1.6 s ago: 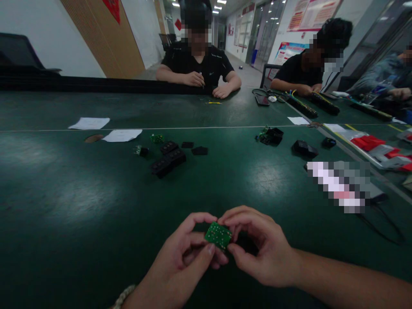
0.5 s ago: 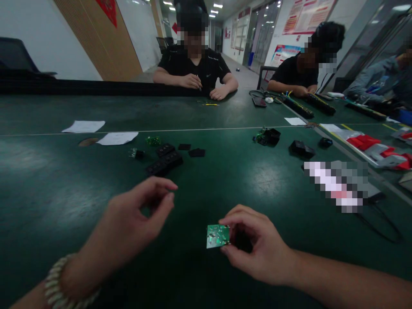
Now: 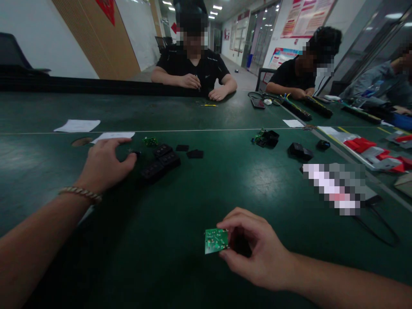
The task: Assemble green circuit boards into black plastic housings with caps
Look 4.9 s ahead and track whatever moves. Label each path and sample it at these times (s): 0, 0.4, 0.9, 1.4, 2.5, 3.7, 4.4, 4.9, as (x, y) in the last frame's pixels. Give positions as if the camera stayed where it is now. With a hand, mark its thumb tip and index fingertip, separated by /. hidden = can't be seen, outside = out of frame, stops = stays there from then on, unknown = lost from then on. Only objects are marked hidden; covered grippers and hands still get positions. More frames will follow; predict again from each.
small green circuit board: (216, 240) (217, 242) (218, 244) (223, 241) (226, 244) stops
small green circuit board: (134, 154) (129, 156) (135, 225) (192, 247) (199, 250) (201, 246) (200, 249) (201, 250)
left hand: (140, 150)/(129, 141) (142, 152)/(133, 150) (154, 225)/(152, 202) (194, 256)/(205, 228) (200, 263)/(209, 242) (206, 266)/(210, 232) (204, 265)/(209, 236) (204, 265)/(210, 238)
right hand: (222, 259)/(215, 230) (222, 260)/(215, 232) (224, 260)/(216, 236) (229, 257)/(222, 236) (233, 260)/(219, 239) (233, 259)/(220, 237) (226, 263)/(218, 238) (226, 264)/(218, 239)

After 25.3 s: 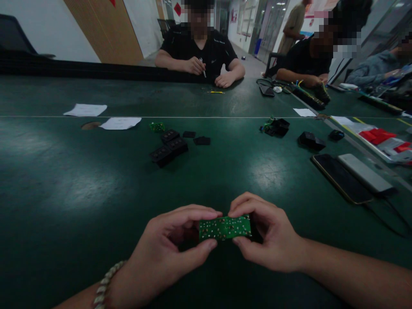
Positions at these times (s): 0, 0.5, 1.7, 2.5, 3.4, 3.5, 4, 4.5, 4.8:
left hand: (213, 244)/(222, 220) (213, 244)/(223, 220) (213, 244)/(223, 219) (213, 243)/(222, 218) (212, 243)/(222, 218) (213, 243)/(223, 218) (213, 244)/(222, 219) (212, 244)/(220, 220) (207, 225)/(219, 227)

